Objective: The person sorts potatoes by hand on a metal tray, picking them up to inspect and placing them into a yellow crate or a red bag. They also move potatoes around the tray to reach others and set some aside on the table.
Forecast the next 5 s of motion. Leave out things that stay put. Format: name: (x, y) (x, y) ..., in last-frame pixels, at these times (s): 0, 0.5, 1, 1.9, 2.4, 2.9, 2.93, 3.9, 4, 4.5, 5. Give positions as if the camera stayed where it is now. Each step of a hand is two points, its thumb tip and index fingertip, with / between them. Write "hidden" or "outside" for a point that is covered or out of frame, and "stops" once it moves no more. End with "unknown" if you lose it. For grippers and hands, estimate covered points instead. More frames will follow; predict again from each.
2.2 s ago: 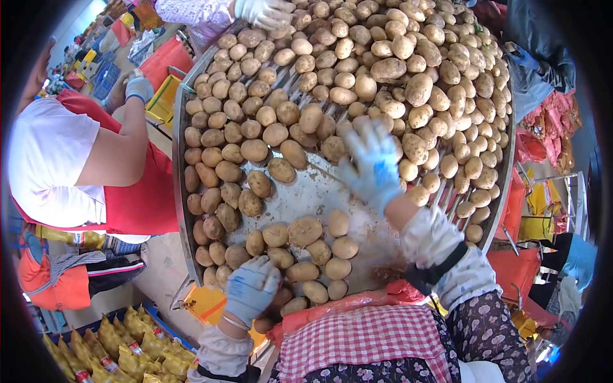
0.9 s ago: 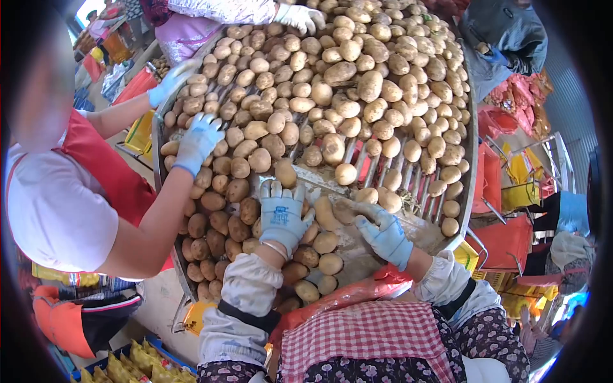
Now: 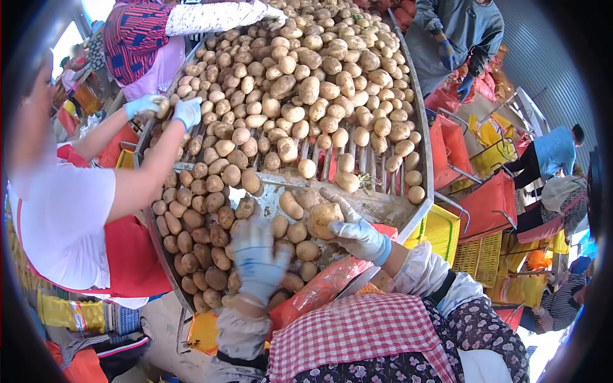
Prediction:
large round potato: (325, 220) (425, 203) hidden hidden hidden hidden hidden hidden hidden hidden hidden
oval potato: hidden (347, 181) (347, 181) (326, 157) (332, 163) (316, 206) (316, 204) hidden hidden hidden hidden
pair of small potatoes: hidden hidden hidden hidden hidden hidden hidden hidden hidden (344, 162) (441, 140)
left hand: (282, 251)/(271, 225) (297, 263)/(285, 244) (312, 190)/(298, 166) (309, 155)/(295, 137) (279, 241)/(257, 218) (266, 265)/(241, 247) (267, 269)/(244, 250) (317, 186)/(295, 159) (325, 206)/(303, 178) (286, 201)/(268, 182) (314, 187)/(311, 168)
right hand: (336, 223)/(322, 194) (433, 187)/(414, 187) (390, 176)/(387, 157) (334, 142)/(320, 144) (350, 150)/(327, 155) (318, 212)/(312, 186) (320, 210)/(312, 185) (343, 159)/(335, 154) (343, 164)/(335, 159) (345, 139)/(327, 154) (443, 129)/(436, 131)

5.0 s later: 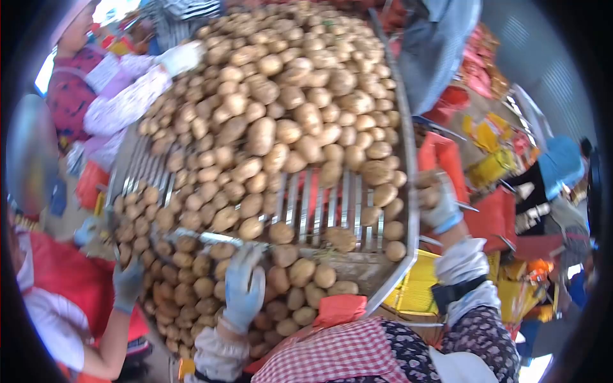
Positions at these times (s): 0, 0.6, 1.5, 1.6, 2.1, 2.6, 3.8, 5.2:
handful of small potatoes: hidden hidden hidden hidden (273, 260) (305, 254) (298, 252) (458, 174)
handful of brown potatoes: hidden hidden hidden hidden hidden hidden (199, 208) (281, 291)
left hand: (263, 270)/(258, 249) (237, 239)/(231, 227) (219, 252)/(216, 237) (215, 264)/(211, 247) (233, 232)/(231, 215) (231, 174)/(222, 171) (188, 198)/(202, 196) (284, 292)/(284, 273)
right hand: (432, 176)/(423, 177) (298, 235)/(296, 206) (315, 231)/(305, 222) (314, 232)/(303, 225) (297, 238)/(280, 234) (301, 236)/(288, 240) (295, 233)/(276, 236) (471, 168)/(468, 165)

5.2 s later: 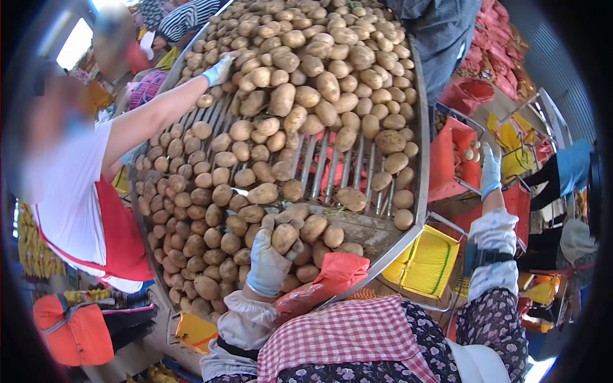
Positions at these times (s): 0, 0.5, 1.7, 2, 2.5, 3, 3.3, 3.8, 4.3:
handful of brown potatoes: (285, 233) (430, 174) hidden hidden hidden hidden hidden hidden hidden
large knobbly potato: hidden (205, 286) (205, 286) (199, 295) (194, 256) stops
pair of muddy potatoes: hidden hidden hidden hidden hidden hidden hidden (250, 282) (250, 259)
left hand: (288, 233)/(290, 217) (277, 267)/(261, 243) (208, 314)/(191, 298) (206, 300)/(189, 287) (212, 319)/(203, 304) (232, 311)/(218, 295) (238, 312)/(224, 297) (228, 297)/(210, 278) (233, 294)/(225, 285)
right hand: (483, 146)/(481, 145) (437, 157)/(425, 160) (243, 301)/(229, 283) (245, 292)/(243, 280) (255, 294)/(249, 279) (261, 292)/(254, 283) (258, 293)/(252, 282) (252, 256)/(233, 269) (250, 273)/(245, 246)

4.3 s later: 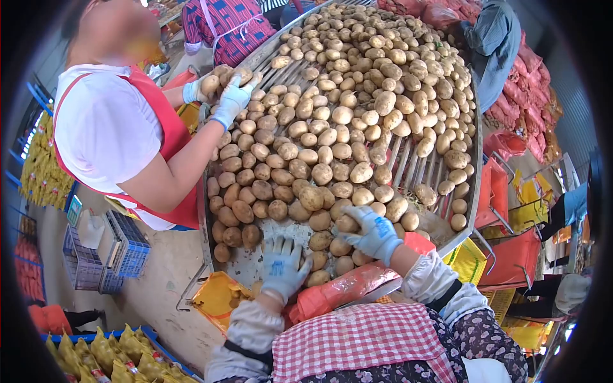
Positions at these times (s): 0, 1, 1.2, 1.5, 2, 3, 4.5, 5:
handful of round potatoes: hidden hidden hidden hidden hidden (376, 212) (378, 213) (403, 205)
left hand: (307, 258)/(298, 247) (288, 186)/(277, 162) (287, 231)/(275, 205) (302, 182)/(295, 165) (312, 144)/(309, 133) (271, 162)/(261, 149) (293, 225)/(273, 200) (285, 268)/(272, 245)
right hand: (342, 235)/(344, 208) (317, 237)/(317, 213) (320, 231)/(323, 205) (308, 238)/(304, 216) (373, 212)/(368, 205) (383, 210)/(376, 209) (405, 194)/(374, 182) (391, 203)/(393, 198)

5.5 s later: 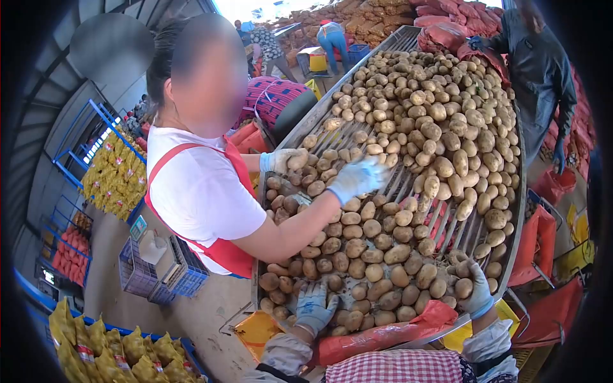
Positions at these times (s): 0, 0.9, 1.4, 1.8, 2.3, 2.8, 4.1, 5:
handful of round potatoes: (462, 282) (513, 246) hidden hidden hidden hidden hidden hidden
left hand: (340, 298)/(330, 277) (343, 285)/(331, 261) (313, 322)/(295, 298) (308, 320)/(293, 302) (316, 332)/(312, 314) (297, 320)/(288, 308) (334, 304)/(322, 282) (337, 259)/(326, 247)
right hand: (471, 263)/(456, 258) (509, 247)/(509, 238) (372, 312)/(358, 289) (370, 310)/(359, 287) (370, 317)/(355, 300) (344, 275)/(337, 258) (364, 287)/(362, 268) (384, 225)/(373, 235)

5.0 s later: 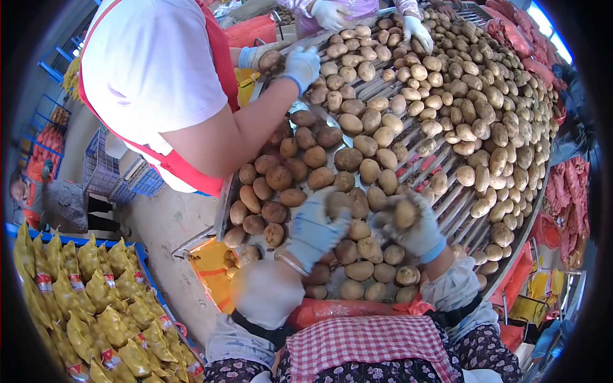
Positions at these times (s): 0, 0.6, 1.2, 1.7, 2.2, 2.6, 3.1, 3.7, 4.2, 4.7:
handful of dirty potatoes: hidden hidden (439, 203) (452, 227) (484, 289) hidden hidden hidden hidden hidden
left hand: (345, 210)/(334, 188) (280, 271)/(265, 243) (311, 272)/(296, 242) (340, 270)/(330, 253) (336, 253)/(336, 234) (370, 207)/(360, 172) (316, 272)/(301, 234) (302, 279)/(288, 244) (306, 276)/(297, 256) (310, 269)/(299, 254)
right hand: (414, 189)/(396, 194) (430, 209)/(419, 202) (426, 210)/(432, 200) (473, 211)/(452, 206) (510, 282)/(491, 272) (526, 274)/(526, 267) (375, 286)/(380, 251) (353, 280)/(359, 267) (331, 255)/(334, 248) (360, 270)/(354, 263)

